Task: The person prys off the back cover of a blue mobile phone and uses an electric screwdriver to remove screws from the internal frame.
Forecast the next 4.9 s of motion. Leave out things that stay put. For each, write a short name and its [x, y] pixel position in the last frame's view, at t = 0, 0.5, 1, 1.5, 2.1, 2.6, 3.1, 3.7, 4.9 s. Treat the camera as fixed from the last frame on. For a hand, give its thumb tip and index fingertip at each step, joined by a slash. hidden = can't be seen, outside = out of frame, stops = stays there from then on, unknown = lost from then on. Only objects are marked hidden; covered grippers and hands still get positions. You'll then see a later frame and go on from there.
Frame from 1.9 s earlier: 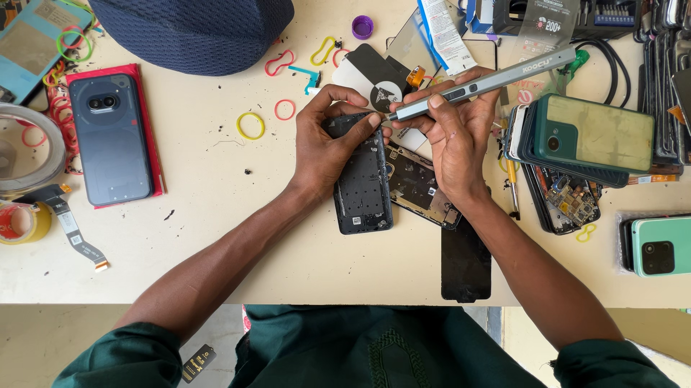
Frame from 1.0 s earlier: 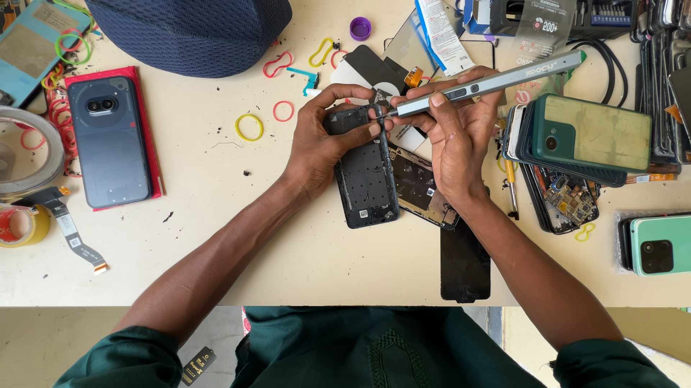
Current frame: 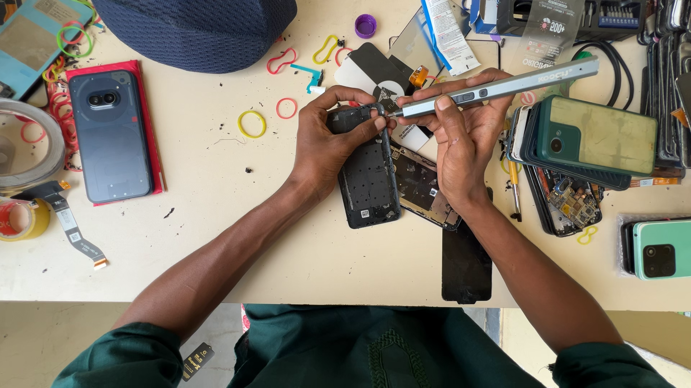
black phone back cover: [365, 167] [364, 169] [364, 168] [365, 169] [370, 175] [364, 168] [364, 171] [378, 179] [371, 157]
silver electric screwdriver: [497, 89] [494, 87] [492, 87] [479, 58] [405, 91] [434, 63] [399, 95] [403, 87] [411, 72]
left hand: [381, 122]/[373, 103] [380, 121]/[372, 104] [375, 115]/[370, 103] [384, 117]/[381, 109] [380, 121]/[378, 117] [376, 110]/[374, 109] [381, 117]/[378, 113] [381, 117]/[376, 114] [383, 114]/[375, 99]
right hand: [442, 96]/[469, 79] [443, 98]/[464, 83] [442, 99]/[464, 88] [435, 100]/[441, 90] [393, 127]/[398, 129] [418, 102]/[415, 120] [390, 135]/[396, 137] [392, 121]/[393, 133] [395, 139]/[393, 125]

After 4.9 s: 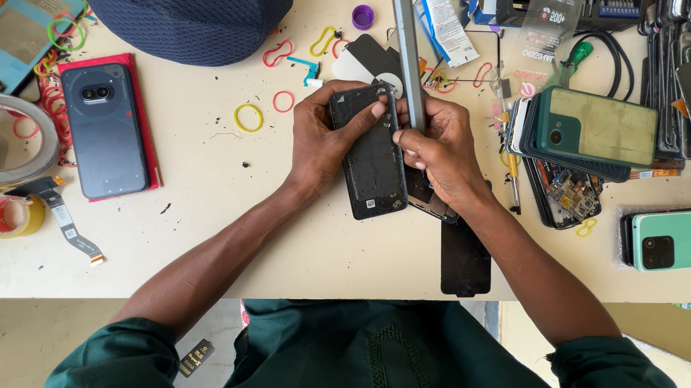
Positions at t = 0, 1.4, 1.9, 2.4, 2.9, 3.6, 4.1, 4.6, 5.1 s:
black phone back cover: [369, 152] [369, 150] [366, 148] [367, 145] [357, 119] [356, 114] [354, 118] stops
silver electric screwdriver: [410, 65] [404, 72] [406, 68] [408, 67] [439, 62] [489, 55] [496, 73] [492, 75] [490, 76]
left hand: [382, 108]/[374, 93] [371, 105]/[364, 88] [371, 103]/[361, 84] [371, 101]/[361, 83] [366, 95]/[368, 90] [379, 124]/[371, 90] [379, 122]/[369, 92] [379, 122]/[367, 97] [380, 121]/[369, 99]
right hand: [394, 134]/[392, 119] [389, 121]/[395, 134] [391, 137]/[395, 134] [388, 130]/[390, 126] [424, 86]/[407, 65] [465, 71]/[477, 46] [454, 82]/[465, 71] [445, 85]/[461, 68] [441, 88]/[457, 76]

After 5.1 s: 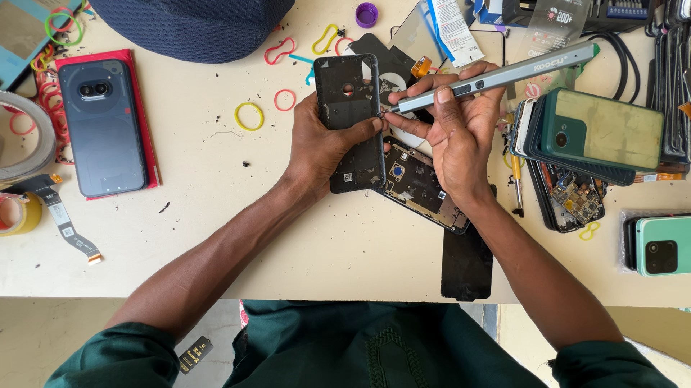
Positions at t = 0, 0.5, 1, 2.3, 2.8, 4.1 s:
left hand: [380, 123]/[370, 102] [379, 122]/[367, 98] [380, 123]/[368, 99] [370, 118]/[365, 100] stops

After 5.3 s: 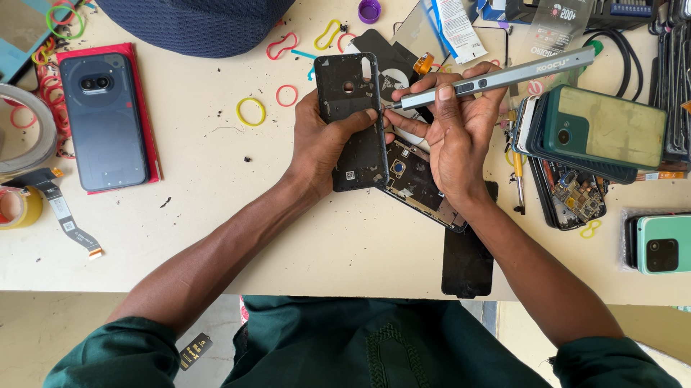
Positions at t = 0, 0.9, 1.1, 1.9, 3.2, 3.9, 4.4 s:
left hand: [374, 114]/[370, 98] [375, 114]/[369, 97] [373, 115]/[368, 98] [373, 113]/[367, 96] [286, 66]/[373, 85] [285, 67]/[371, 87] [283, 65]/[364, 81]

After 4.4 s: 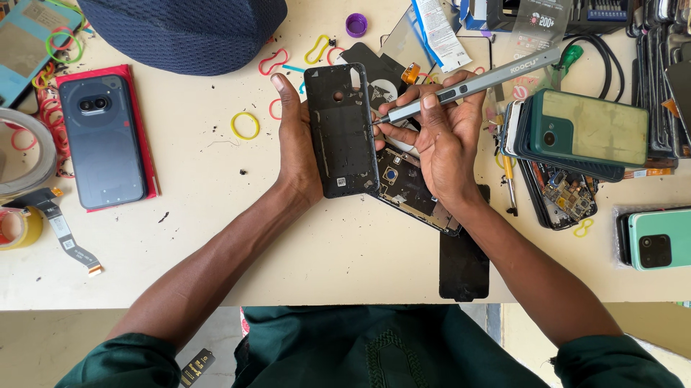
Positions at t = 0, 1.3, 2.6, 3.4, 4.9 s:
left hand: [272, 80]/[351, 92] [279, 80]/[358, 93] [288, 81]/[360, 93] stops

